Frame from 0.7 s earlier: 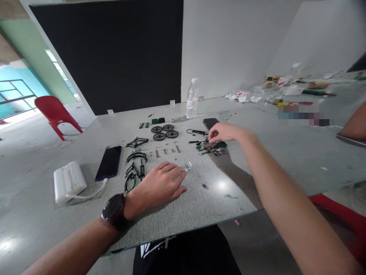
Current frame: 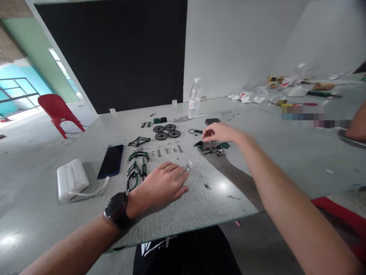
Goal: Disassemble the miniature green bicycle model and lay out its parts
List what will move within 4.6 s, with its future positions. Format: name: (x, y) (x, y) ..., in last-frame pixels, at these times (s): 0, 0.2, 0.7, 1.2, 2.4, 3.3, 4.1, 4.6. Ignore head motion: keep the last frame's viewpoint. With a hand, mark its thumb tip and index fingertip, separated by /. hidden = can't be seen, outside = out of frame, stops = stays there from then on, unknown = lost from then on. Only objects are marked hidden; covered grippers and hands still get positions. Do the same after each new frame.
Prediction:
right hand: (204, 142)/(205, 141) (201, 146)/(202, 145) (212, 146)/(214, 144) (213, 149)/(216, 146) (213, 139)/(214, 138) (215, 137)/(213, 137) (214, 135)/(212, 135) (222, 139)/(219, 137)

